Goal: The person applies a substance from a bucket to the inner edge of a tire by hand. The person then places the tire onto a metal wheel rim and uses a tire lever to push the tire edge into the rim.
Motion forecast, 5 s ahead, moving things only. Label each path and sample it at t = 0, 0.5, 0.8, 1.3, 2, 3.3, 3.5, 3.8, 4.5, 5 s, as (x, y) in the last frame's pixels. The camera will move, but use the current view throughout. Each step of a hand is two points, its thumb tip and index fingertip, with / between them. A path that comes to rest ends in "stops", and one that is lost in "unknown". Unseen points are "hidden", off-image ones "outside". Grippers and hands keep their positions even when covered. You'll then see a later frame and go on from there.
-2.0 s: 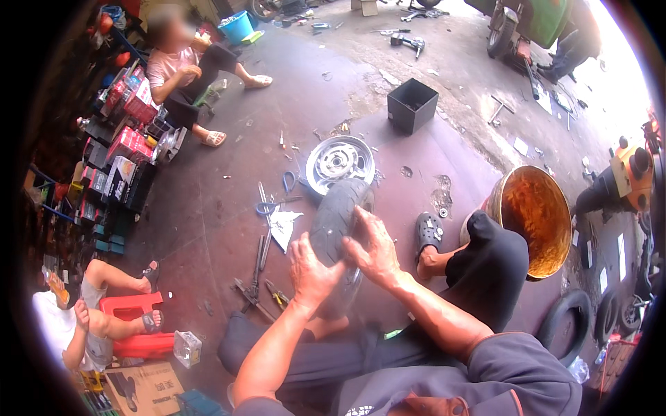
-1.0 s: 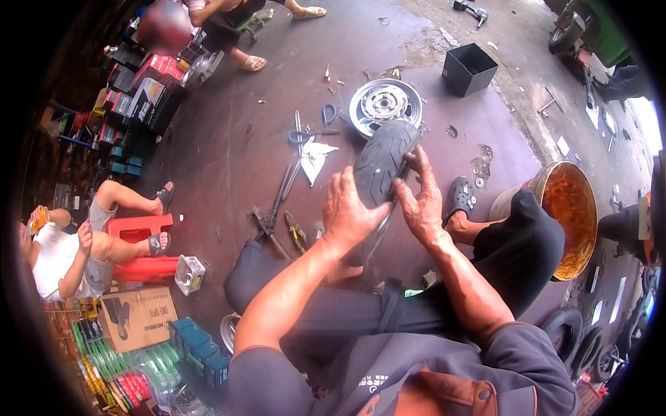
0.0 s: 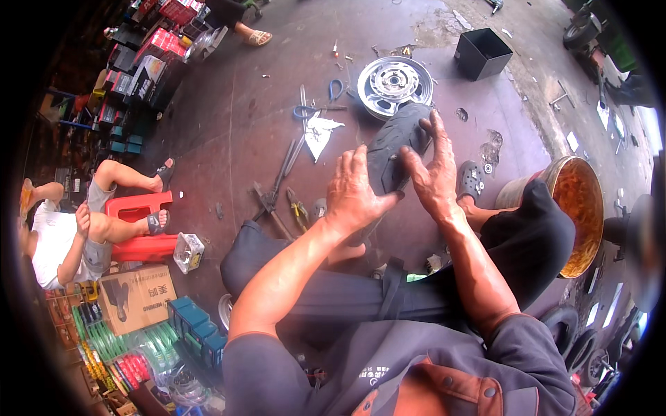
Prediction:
black rubber tire: (393, 156) (395, 156) (397, 154) (367, 167) (362, 181) (348, 168) (350, 177) (340, 166) (329, 145) (332, 166)
silver wheel rim: (395, 85) (395, 85) (395, 85) (395, 85) (395, 85) (395, 85) (395, 85) (395, 87) (396, 90) (405, 119)
left hand: (397, 191)/(364, 143) (394, 195)/(363, 145) (386, 189)/(354, 138) (309, 153)/(323, 116) (297, 154)/(317, 120) (328, 153)/(319, 137) (320, 152)/(310, 138) (308, 147)/(298, 133) (293, 146)/(287, 131) (308, 138)/(299, 124)
right hand: (403, 150)/(435, 110) (431, 151)/(440, 112) (438, 144)/(455, 111) (419, 149)/(432, 123) (393, 170)/(395, 140) (355, 173)/(378, 133) (380, 117)/(401, 104) (423, 103)/(443, 101) (422, 94)/(445, 90) (415, 110)/(423, 75)

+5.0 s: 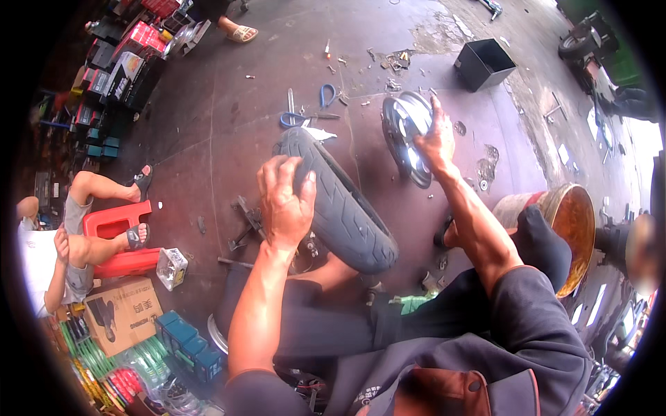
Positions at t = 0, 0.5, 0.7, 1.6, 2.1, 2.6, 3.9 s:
black rubber tire: (338, 203) (344, 211) (344, 217) (348, 215) (345, 214) (348, 213) (391, 161)
silver wheel rim: (409, 138) (414, 164) (410, 163) (387, 169) (387, 168) (386, 169) (398, 161)
left hand: (311, 170)/(300, 152) (317, 191)/(305, 177) (315, 172)/(300, 154) (319, 178)/(313, 163) (312, 177)/(307, 162) (305, 179)/(305, 166) (312, 161)/(302, 168)
right hand: (421, 130)/(434, 93) (429, 175)/(440, 139) (434, 159)/(424, 123) (401, 178)/(413, 140) (399, 176)/(415, 140) (397, 178)/(410, 140) (426, 157)/(434, 106)

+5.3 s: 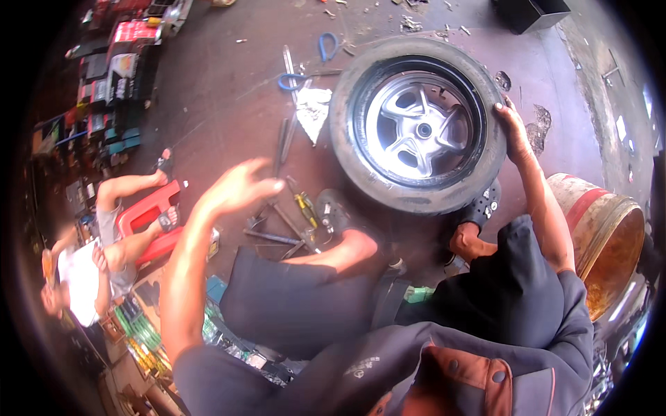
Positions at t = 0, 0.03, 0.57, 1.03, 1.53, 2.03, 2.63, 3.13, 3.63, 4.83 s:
left hand: (281, 183)/(267, 159) (265, 202)/(254, 177) (257, 273)/(261, 263) (328, 379)/(328, 375) (327, 330)/(330, 323) (299, 132)/(301, 129) (351, 85)/(342, 84) (350, 91)/(347, 92) (343, 98)/(344, 100) (289, 138)/(285, 138)
right hand: (500, 103)/(496, 91) (500, 103)/(497, 91) (530, 145)/(504, 144) (529, 238)/(532, 189) (558, 368)/(566, 348) (502, 98)/(528, 96) (497, 105)/(510, 113) (489, 106)/(503, 109) (499, 114)/(508, 116) (490, 103)/(492, 104)

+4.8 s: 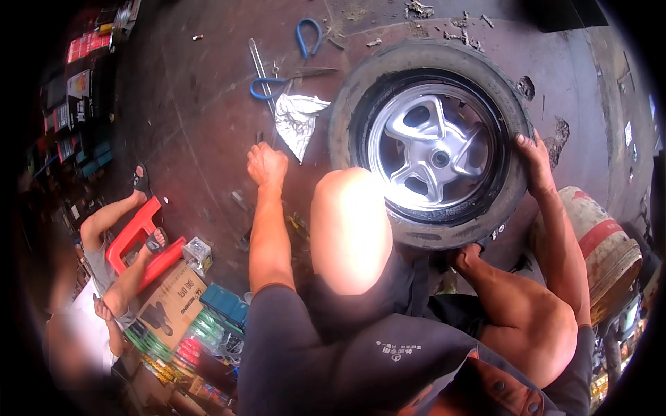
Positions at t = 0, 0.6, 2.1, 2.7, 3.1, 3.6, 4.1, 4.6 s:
black rubber tire: (431, 144) (432, 144) (431, 148) (431, 150) (432, 151) (433, 155) stops
flat steel tire lever: (261, 140) (410, 141) (496, 212) (402, 210) (441, 183) (440, 174) (440, 168) (445, 190)
left hand: (270, 152)/(265, 152) (383, 143)/(368, 138) (489, 251)/(489, 249) (362, 222)/(354, 210) (408, 174)/(400, 165) (402, 152)/(393, 155) (407, 144)/(402, 145) (407, 197)/(397, 190)
right hand: (521, 132)/(516, 119) (518, 130)/(512, 120) (521, 149)/(516, 136) (522, 149)/(514, 135) (522, 149)/(510, 138) stops

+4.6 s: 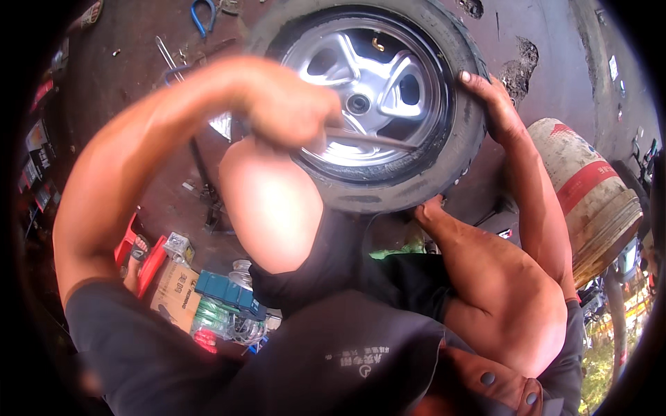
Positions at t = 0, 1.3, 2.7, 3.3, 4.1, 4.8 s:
flat steel tire lever: (364, 138) (442, 189) (421, 202) (403, 258) (350, 132) (352, 129)
left hand: (314, 157)/(307, 150) (448, 237)/(445, 230) (421, 237)/(417, 235) (342, 295)/(345, 271) (309, 101)/(294, 84) (316, 92)/(297, 72)
right hand: (466, 72)/(456, 67) (460, 66)/(492, 77) (463, 81)/(494, 83) (447, 143)/(443, 129) (452, 145)/(432, 135) unknown

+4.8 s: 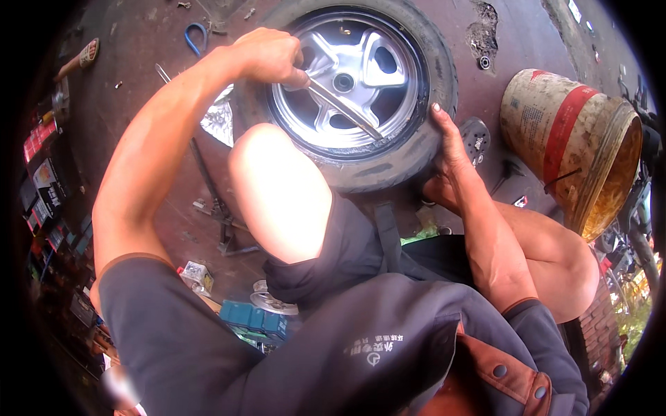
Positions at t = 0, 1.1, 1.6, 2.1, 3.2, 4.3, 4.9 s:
black rubber tire: hidden (348, 90) (347, 91) (350, 89) (350, 77) (351, 57) (347, 57)
flat steel tire lever: (341, 107) (351, 113) (340, 137) (347, 166) (371, 203) (313, 149) (298, 145)
left hand: (302, 78)/(283, 67) (317, 79)/(307, 65) (286, 149)/(283, 142) (323, 185)/(316, 188) (366, 241)/(358, 235) (306, 185)/(285, 177) (306, 168)/(267, 162)

